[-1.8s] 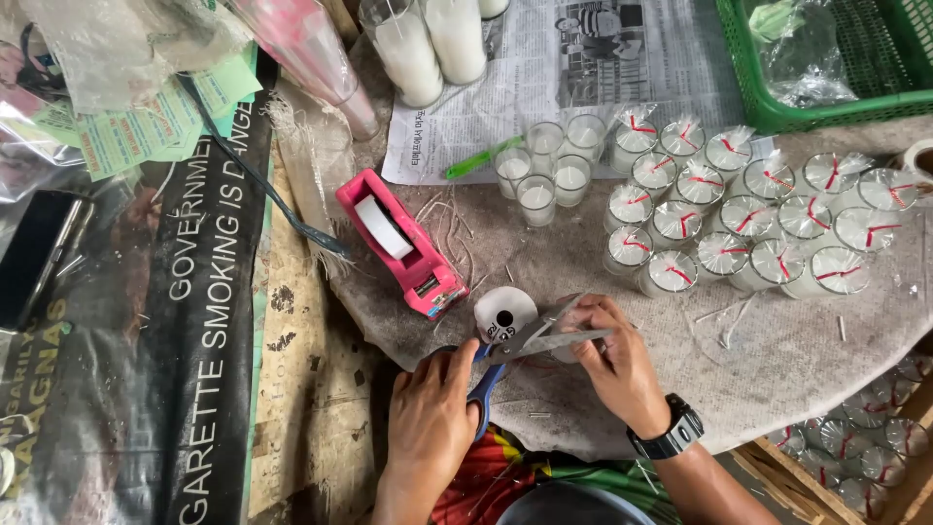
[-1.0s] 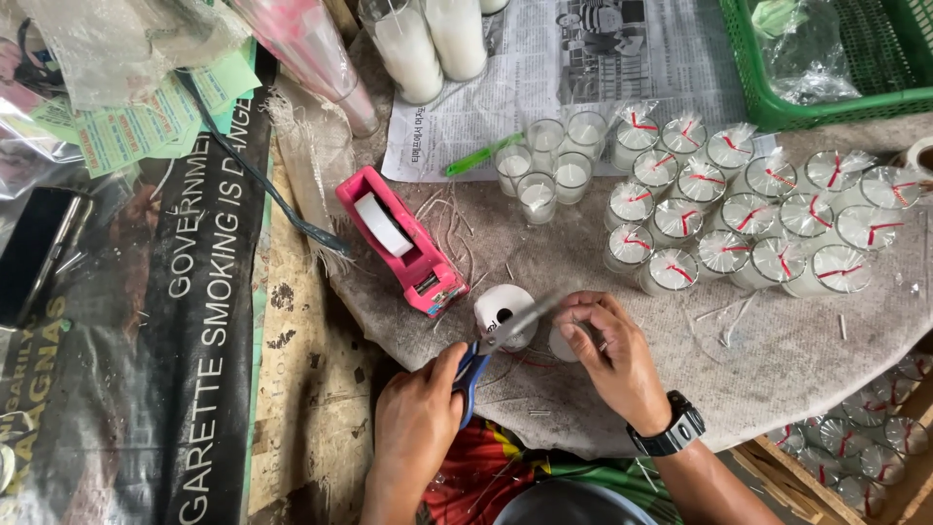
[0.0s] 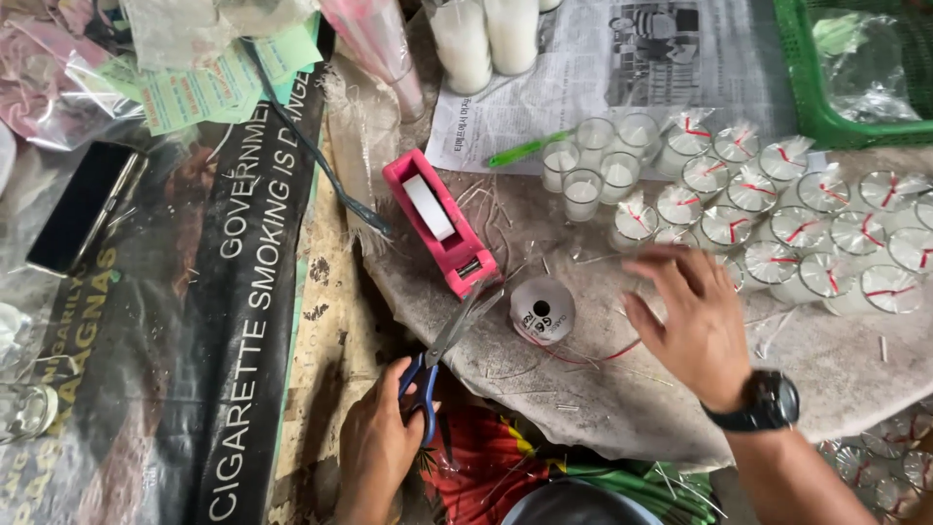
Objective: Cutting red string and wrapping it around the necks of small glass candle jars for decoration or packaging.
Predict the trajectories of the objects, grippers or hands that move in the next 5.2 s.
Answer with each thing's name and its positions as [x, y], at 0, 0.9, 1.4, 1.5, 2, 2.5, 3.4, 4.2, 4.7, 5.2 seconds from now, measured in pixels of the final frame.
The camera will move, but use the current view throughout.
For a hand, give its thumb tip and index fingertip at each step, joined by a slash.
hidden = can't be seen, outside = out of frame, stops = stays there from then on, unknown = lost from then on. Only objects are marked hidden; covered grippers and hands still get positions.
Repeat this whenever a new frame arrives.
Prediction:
blue-handled scissors: [433, 354] [494, 333] [496, 323] stops
piece of white string: hidden hidden hidden hidden [522, 469] [481, 433] hidden [537, 224] [432, 288] [478, 362]
left hand: [431, 405]/[408, 362] [468, 367]/[464, 335] [512, 472]/[491, 467] [505, 465]/[498, 467] [504, 476]/[509, 484] [438, 432]/[447, 441] [416, 433]/[422, 404] [525, 231]/[530, 225] [408, 304]/[429, 303] [449, 379]/[466, 383]
right hand: [627, 293]/[632, 268] [611, 407]/[606, 387] [613, 431]/[605, 420] [615, 436]/[604, 427] [588, 484]/[575, 432] [577, 456]/[566, 454] [460, 150]/[468, 159] [562, 224]/[555, 223] [523, 200]/[522, 194] [571, 226]/[582, 239]

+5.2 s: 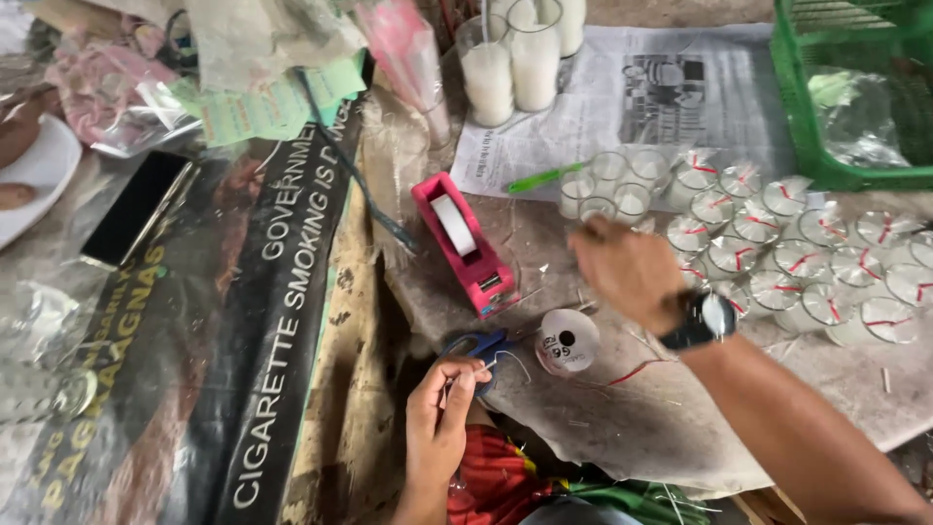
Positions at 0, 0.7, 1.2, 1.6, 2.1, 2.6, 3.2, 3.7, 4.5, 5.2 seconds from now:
small glass candle jar in clear wrap: [594, 224] [594, 224] [594, 224] [594, 224] [646, 264] [653, 372] [652, 395] [648, 396] stops
piece of white string: [493, 360] [546, 386] [557, 395] [499, 400] [522, 392] [544, 378] [571, 362] [593, 364] stops
left hand: [466, 374]/[481, 380] [516, 391]/[517, 397] [562, 411]/[565, 404] [500, 421]/[520, 440] [527, 419]/[543, 442] [578, 349]/[590, 336] [622, 407]/[625, 363] [641, 416]/[642, 366] [640, 422]/[639, 377] [639, 421]/[634, 377]
right hand: [581, 244]/[591, 256] [592, 375]/[580, 391] [565, 385]/[566, 386] [611, 213]/[603, 179] [686, 235]/[698, 229] [680, 382]/[682, 374] [657, 430]/[668, 352] [652, 428]/[655, 370] [656, 425]/[650, 371] [652, 405]/[647, 390]

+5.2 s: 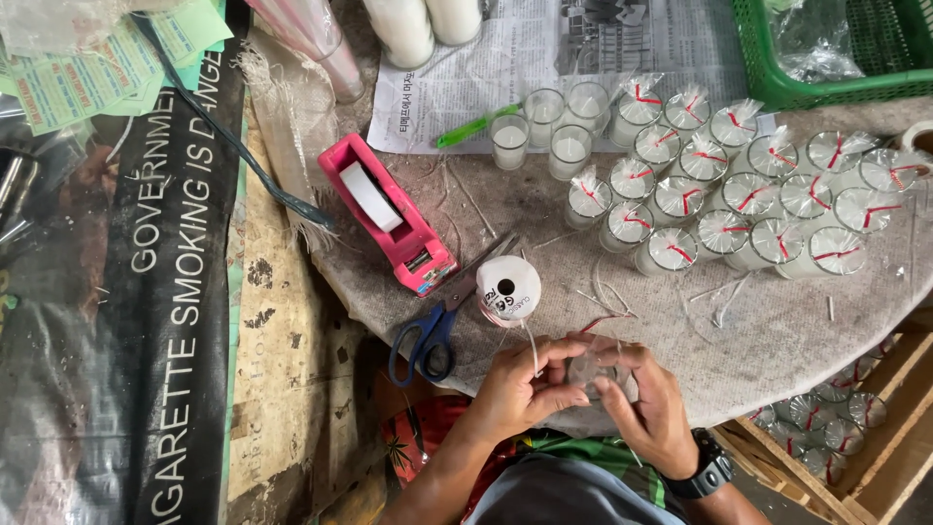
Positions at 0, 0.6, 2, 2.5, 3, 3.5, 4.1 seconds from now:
left hand: [588, 398]/[581, 352] [579, 408]/[578, 356] [585, 372]/[571, 372] [585, 371]/[579, 375] [583, 372]/[578, 370] [580, 368]/[577, 371] [571, 368]/[570, 369]
right hand: [599, 381]/[595, 363] [609, 433]/[610, 348] [617, 395]/[604, 338] [601, 395]/[594, 339] [600, 372]/[593, 346] [601, 393]/[588, 345] [602, 387]/[585, 344]

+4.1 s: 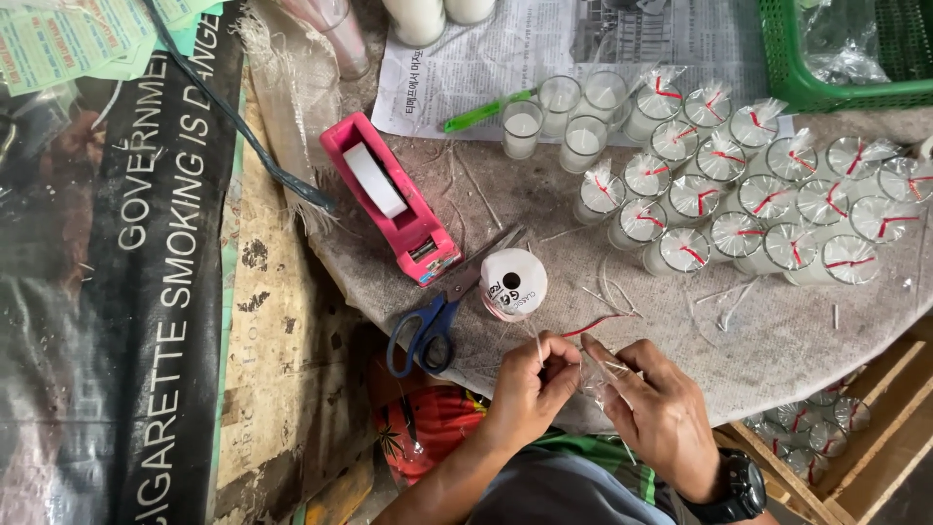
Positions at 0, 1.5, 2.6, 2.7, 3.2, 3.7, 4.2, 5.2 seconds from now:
small glass candle jar in clear wrap: [596, 373] [597, 415] [602, 386] [608, 375] [579, 444] [623, 359] [626, 318] [601, 365]
piece of white string: [538, 346] [578, 393] [574, 364] [578, 365] [596, 361] [613, 357] [630, 352] [621, 394]
left hand: [576, 366]/[575, 367] [570, 392]/[560, 394] [558, 365]/[548, 375] [562, 371]/[553, 381] [580, 400]/[621, 409] [608, 388]/[594, 381] [613, 369]/[609, 351] [624, 425]/[603, 440]
right hand: [606, 386]/[592, 342] [608, 414]/[581, 401] [609, 386]/[591, 371] [621, 369]/[604, 356] [652, 430]/[641, 432] [642, 348]/[633, 348] [699, 323]/[684, 320] [630, 366]/[624, 357]

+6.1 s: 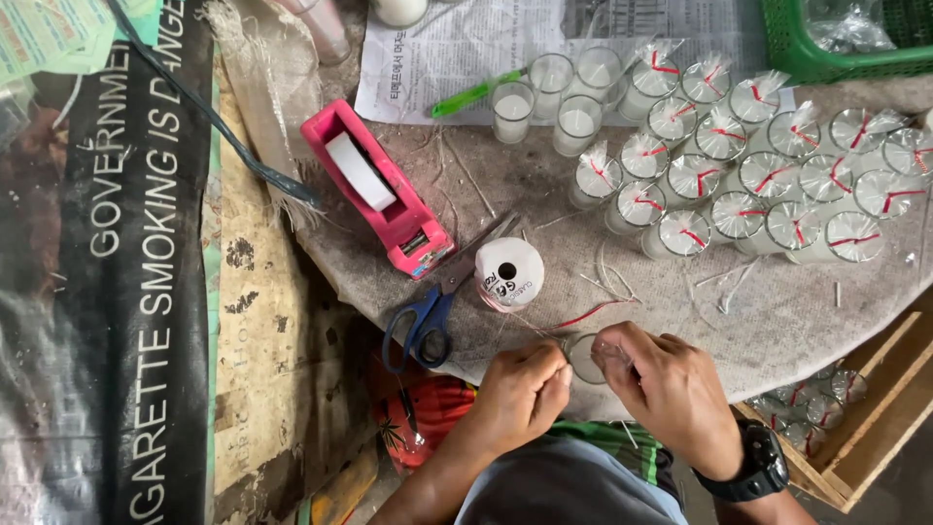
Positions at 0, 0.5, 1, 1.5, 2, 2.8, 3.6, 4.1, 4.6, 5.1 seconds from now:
small glass candle jar in clear wrap: [590, 357] [585, 341] [578, 350] [583, 356] [588, 368] [587, 374] [591, 370] [572, 367] stops
piece of white string: [579, 361] [558, 349] [568, 343] [578, 335] [577, 335] [560, 354] [582, 361] [596, 379] [586, 386] [594, 405]
left hand: [566, 369]/[550, 385] [574, 400]/[563, 408] [583, 413]/[574, 415] [540, 357]/[531, 337] [568, 359]/[564, 360] [583, 360]/[579, 356] [580, 363]/[572, 368] [556, 354]/[535, 356] [561, 338]/[537, 349] [495, 340]/[485, 340]
right hand: [613, 359]/[608, 348] [605, 338]/[605, 331] [600, 392]/[584, 379] [595, 352]/[595, 351] [592, 358]/[589, 357] [599, 368]/[592, 358] [592, 389]/[601, 363] [630, 404]/[628, 410] [610, 416]/[607, 424] [681, 369]/[667, 345]

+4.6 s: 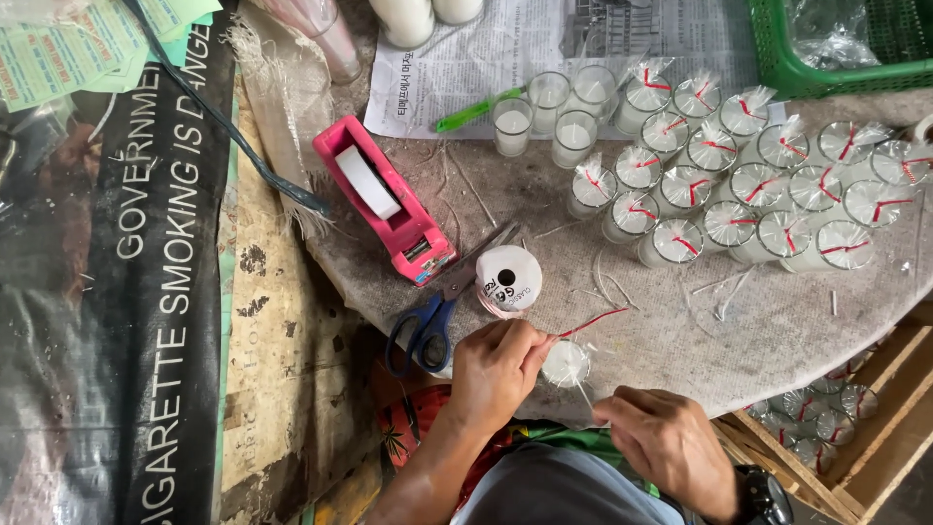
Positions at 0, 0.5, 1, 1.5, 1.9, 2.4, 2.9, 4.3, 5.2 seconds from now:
piece of white string: [582, 388] [590, 407] [578, 387] [584, 411] [589, 432] [560, 352] [575, 355] [600, 378] [542, 375]
left hand: [555, 339]/[533, 349] [492, 339]/[482, 339] [566, 344]/[557, 346] [547, 334]/[551, 338] [559, 335]/[554, 341] [575, 406]/[577, 390] [568, 358]/[565, 355] [506, 333]/[497, 334] [426, 365]/[422, 315]
right hand: [604, 416]/[602, 425] [674, 371]/[660, 348] [598, 397]/[572, 391] [609, 400]/[581, 389] [586, 405]/[569, 392] [575, 367]/[569, 355] [591, 374]/[590, 366] [635, 396]/[637, 394] [565, 398]/[565, 377]

